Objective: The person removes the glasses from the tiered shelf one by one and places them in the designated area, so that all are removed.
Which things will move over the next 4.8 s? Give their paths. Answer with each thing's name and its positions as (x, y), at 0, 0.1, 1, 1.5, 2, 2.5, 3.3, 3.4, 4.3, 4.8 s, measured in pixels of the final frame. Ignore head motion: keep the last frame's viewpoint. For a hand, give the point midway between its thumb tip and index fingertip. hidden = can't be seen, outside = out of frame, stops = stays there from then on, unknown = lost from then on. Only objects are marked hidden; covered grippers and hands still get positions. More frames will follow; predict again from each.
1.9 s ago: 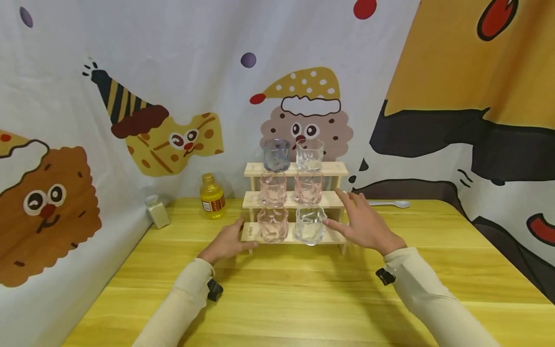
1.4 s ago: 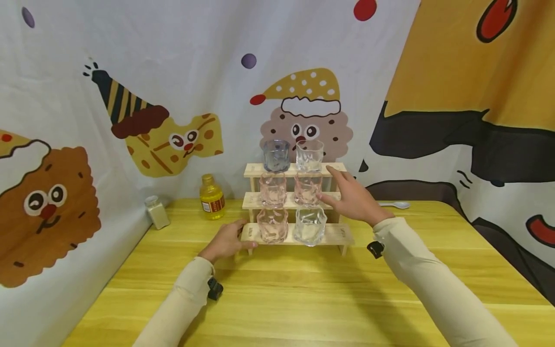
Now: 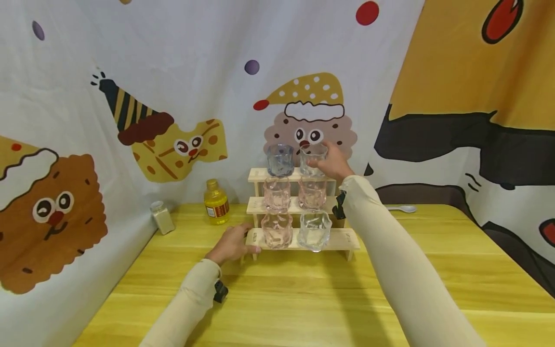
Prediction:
clear glass: (313, 160) (314, 160) (318, 155) (345, 158) (372, 168) (380, 184) (368, 215) stops
right hand: (316, 150) (317, 151) (320, 145) (348, 146) (376, 156) (385, 176) (374, 208) (373, 209) (375, 207) (373, 187)

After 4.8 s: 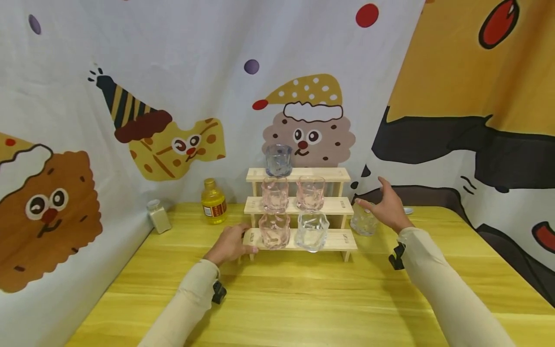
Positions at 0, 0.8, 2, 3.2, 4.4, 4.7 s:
blue-gray glass: (278, 160) (278, 160) (278, 161) (280, 153) (345, 169) (360, 174)
right hand: (370, 188) (332, 159) (285, 150) (281, 143) (342, 159) (358, 165)

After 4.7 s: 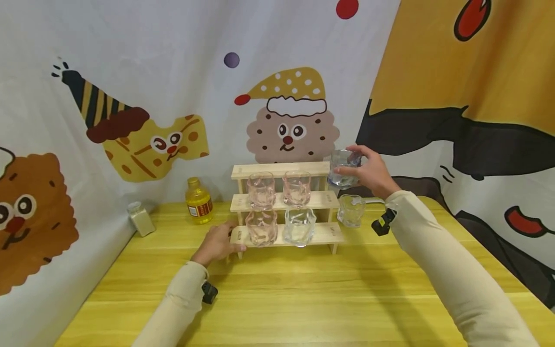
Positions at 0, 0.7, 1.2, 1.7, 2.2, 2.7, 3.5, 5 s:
blue-gray glass: (345, 168) (375, 179) (387, 191) (383, 205) (379, 210) stops
right hand: (343, 159) (375, 168) (389, 181) (385, 197) (381, 204) (380, 205) (380, 202) (309, 181)

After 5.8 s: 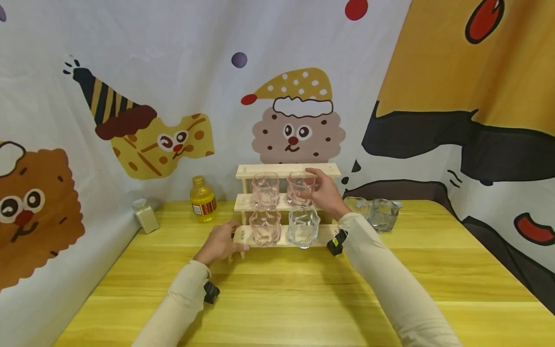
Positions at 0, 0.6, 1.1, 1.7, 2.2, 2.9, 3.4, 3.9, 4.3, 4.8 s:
pink glass: (301, 190) (306, 187) (326, 186) (349, 189) (369, 193) (400, 206) (423, 202) (418, 211) (413, 215) (410, 218)
right hand: (303, 181) (308, 177) (329, 176) (351, 178) (372, 182) (405, 197) (431, 192) (426, 203) (421, 207) (417, 209)

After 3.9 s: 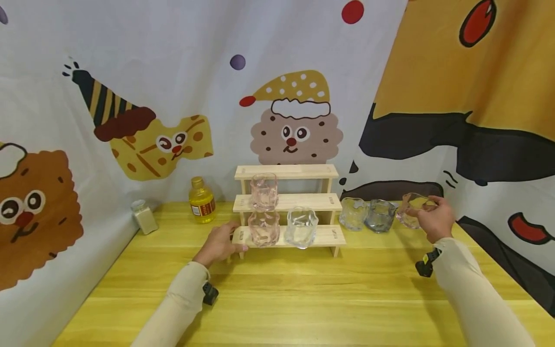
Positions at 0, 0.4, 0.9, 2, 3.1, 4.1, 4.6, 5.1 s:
right hand: (423, 204) (417, 207) (413, 209) (415, 197) (325, 179) (274, 183) (264, 182) (264, 183)

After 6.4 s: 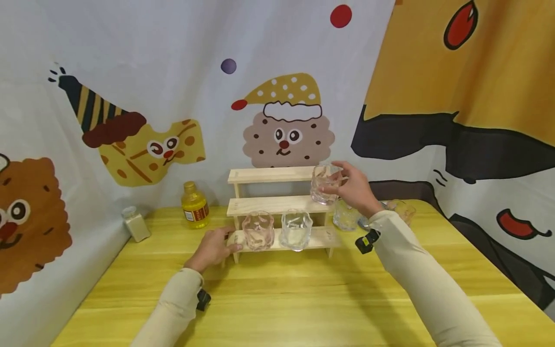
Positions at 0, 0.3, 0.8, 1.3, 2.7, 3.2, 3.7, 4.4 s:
pink glass: (326, 185) (343, 191) (358, 208) (358, 224) (353, 234) stops
right hand: (327, 174) (345, 180) (361, 199) (359, 217) (354, 227) (356, 228) (324, 222) (297, 221)

